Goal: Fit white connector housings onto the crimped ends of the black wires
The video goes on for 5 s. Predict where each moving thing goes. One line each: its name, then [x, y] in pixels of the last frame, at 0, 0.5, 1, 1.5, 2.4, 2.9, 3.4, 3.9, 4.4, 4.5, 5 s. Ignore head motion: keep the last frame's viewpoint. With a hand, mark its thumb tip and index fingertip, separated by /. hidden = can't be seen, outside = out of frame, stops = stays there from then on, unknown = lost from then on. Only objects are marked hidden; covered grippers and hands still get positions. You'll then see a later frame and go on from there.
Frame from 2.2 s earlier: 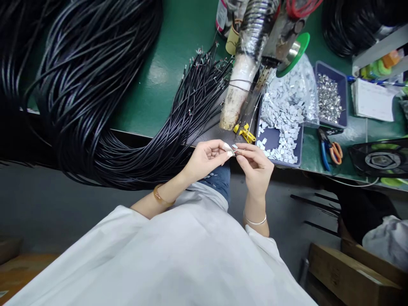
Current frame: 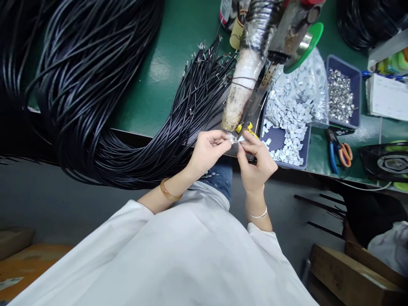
black wire: [219, 141] [220, 142] [221, 150] [219, 146] [221, 142] [222, 140] [222, 143] [222, 174] hidden hidden hidden
white connector housing: [240, 139] [240, 142] [237, 148] [239, 143] [240, 142] [241, 140] [240, 142] [243, 177] hidden hidden hidden
black wire: hidden hidden hidden hidden hidden hidden hidden hidden [213, 126] [210, 127] [232, 164]
left hand: [237, 142]/[234, 145] [239, 147]/[236, 147] [235, 154]/[233, 154] [238, 148]/[234, 147] [236, 145]/[237, 146] [238, 143]/[237, 144] [235, 146]/[234, 149] [231, 178]/[233, 182] [209, 130]/[214, 130] [204, 131]/[211, 127] [252, 172]/[250, 165]
right hand: [241, 148]/[239, 148] [241, 150]/[240, 150] [242, 153]/[241, 153] [273, 159]/[280, 154] [240, 151]/[240, 151] [239, 151]/[240, 152] [239, 149]/[239, 150] [315, 152]/[325, 147] [271, 141]/[270, 143] [274, 142]/[272, 144] [283, 147]/[283, 156]

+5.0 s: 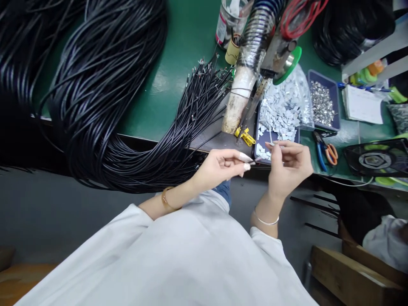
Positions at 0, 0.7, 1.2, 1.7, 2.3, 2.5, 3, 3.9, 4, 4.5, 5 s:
black wire: [233, 162] [225, 156] [223, 155] [223, 150] [221, 151] [220, 147] [221, 144] [222, 142] [222, 142] [222, 145] [221, 155]
white connector housing: [268, 145] [241, 152] [239, 151] [237, 153] [238, 148] [234, 148] [238, 143] [240, 140] [240, 141] [240, 144] [238, 155]
left hand: [252, 168]/[249, 163] [245, 158]/[236, 164] [239, 156]/[236, 158] [242, 151]/[235, 154] [239, 156]/[232, 156] [238, 149]/[234, 150] [237, 146]/[235, 147] [235, 144]/[235, 147] [235, 145]/[234, 148] [235, 146]/[233, 151] [231, 157]/[231, 161]
right hand: [276, 146]/[277, 154] [242, 156]/[242, 156] [240, 156]/[241, 154] [262, 151]/[259, 150] [243, 155]/[244, 155] [250, 152]/[252, 153] [239, 154]/[239, 153] [240, 148]/[239, 147] [239, 149]/[239, 149] [237, 148]/[238, 148] [277, 144]/[277, 144]

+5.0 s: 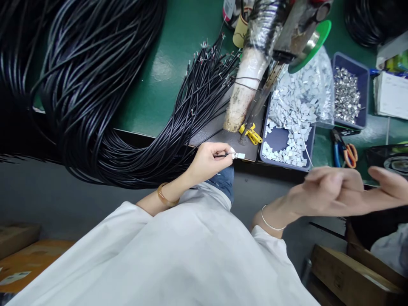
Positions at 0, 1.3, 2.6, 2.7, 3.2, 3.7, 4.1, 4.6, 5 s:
black wire: hidden [222, 156] [220, 149] [220, 149] [220, 143] [223, 140] [222, 142] [223, 149] [221, 148]
white connector housing: hidden [259, 148] [238, 151] [240, 150] [241, 144] [243, 139] [243, 142] [244, 149] [243, 145]
left hand: [233, 157]/[233, 162] [242, 158]/[237, 166] [242, 155]/[239, 153] [241, 155]/[237, 153] [239, 146]/[237, 147] [238, 144]/[238, 142] [238, 145]/[237, 143] [240, 154]/[241, 155] [236, 151]/[238, 153]
right hand: [287, 146]/[287, 145] [261, 155]/[262, 157] [257, 158]/[254, 155] [242, 162]/[241, 161] [243, 156]/[241, 156] [243, 151]/[242, 150] [241, 152]/[241, 154] [246, 152]/[245, 150] [271, 152]/[270, 150]

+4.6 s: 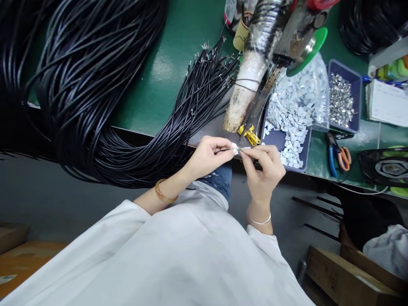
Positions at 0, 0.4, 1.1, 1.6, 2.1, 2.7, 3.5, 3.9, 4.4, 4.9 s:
black wire: [222, 149] [220, 148] [221, 145] [222, 141] [222, 143] [226, 162] hidden hidden hidden hidden
white connector housing: [242, 150] [241, 145] [242, 145] [242, 140] [242, 142] [245, 163] hidden hidden hidden hidden
black wire: hidden hidden hidden hidden hidden hidden [196, 131] [172, 129] [224, 163] [223, 156]
white connector housing: hidden hidden hidden hidden hidden hidden [269, 148] [270, 145] [277, 141] [240, 151]
left hand: [239, 154]/[240, 155] [235, 151]/[237, 153] [236, 149]/[235, 150] [237, 146]/[235, 146] [236, 146]/[235, 147] [237, 167]/[238, 169] [192, 134]/[197, 131] [175, 117]/[170, 131] [236, 165]/[234, 163] [247, 161]/[237, 160]
right hand: [245, 152]/[244, 151] [269, 153]/[268, 151] [242, 153]/[243, 152] [241, 150]/[241, 149] [241, 148]/[241, 150] [323, 180]/[319, 179] [272, 152]/[274, 153] [272, 149]/[273, 151] [277, 145]/[278, 150] [245, 154]/[242, 154]

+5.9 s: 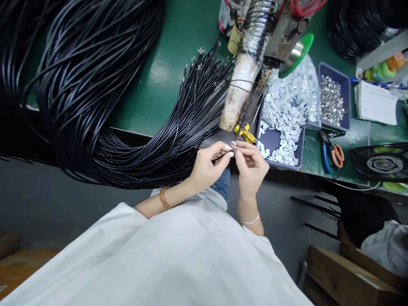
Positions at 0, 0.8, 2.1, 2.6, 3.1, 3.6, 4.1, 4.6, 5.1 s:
black wire: [219, 157] [217, 151] [218, 140] [218, 141] [218, 141] [219, 141] [220, 140] [220, 142] [224, 161]
white connector housing: [234, 148] [233, 152] [237, 139] [239, 138] [238, 140] [238, 141] [240, 138] [239, 139] [242, 160]
left hand: [234, 154]/[232, 157] [236, 152]/[229, 153] [233, 141]/[236, 143] [233, 143]/[233, 146] [235, 144]/[233, 146] [234, 145]/[231, 146] [234, 143]/[232, 146] [233, 144]/[233, 149] [234, 163]/[235, 166]
right hand: [237, 151]/[235, 151] [272, 154]/[267, 151] [237, 148]/[236, 148] [238, 147]/[238, 145] [241, 148]/[239, 148] [244, 152]/[245, 150] [239, 149]/[240, 150] [238, 147]/[238, 148] [315, 178]/[316, 176]

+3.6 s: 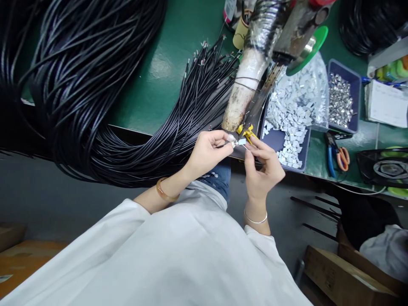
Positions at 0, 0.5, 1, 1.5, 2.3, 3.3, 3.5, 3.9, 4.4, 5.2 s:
black wire: [221, 142] [222, 141] [222, 143] [226, 162] hidden hidden hidden hidden hidden hidden
white connector housing: [241, 142] [243, 140] [242, 141] [245, 162] hidden hidden hidden hidden hidden hidden
black wire: hidden hidden hidden hidden [205, 156] [220, 151] [222, 153] [221, 151] [218, 149] [220, 143]
left hand: [236, 146]/[233, 148] [236, 145]/[235, 148] [235, 145]/[235, 150] [235, 165]/[237, 168] [217, 156]/[225, 152] [246, 158]/[232, 159] [247, 160]/[235, 163] [241, 158]/[235, 156] [238, 154]/[235, 154] [236, 147]/[235, 148]
right hand: [247, 154]/[248, 153] [242, 151]/[243, 151] [241, 149]/[241, 149] [323, 186]/[324, 184] [278, 151]/[274, 153] [241, 154]/[239, 153] [241, 156]/[239, 156] [241, 154]/[240, 152] [270, 152]/[263, 151] [240, 153]/[239, 154]

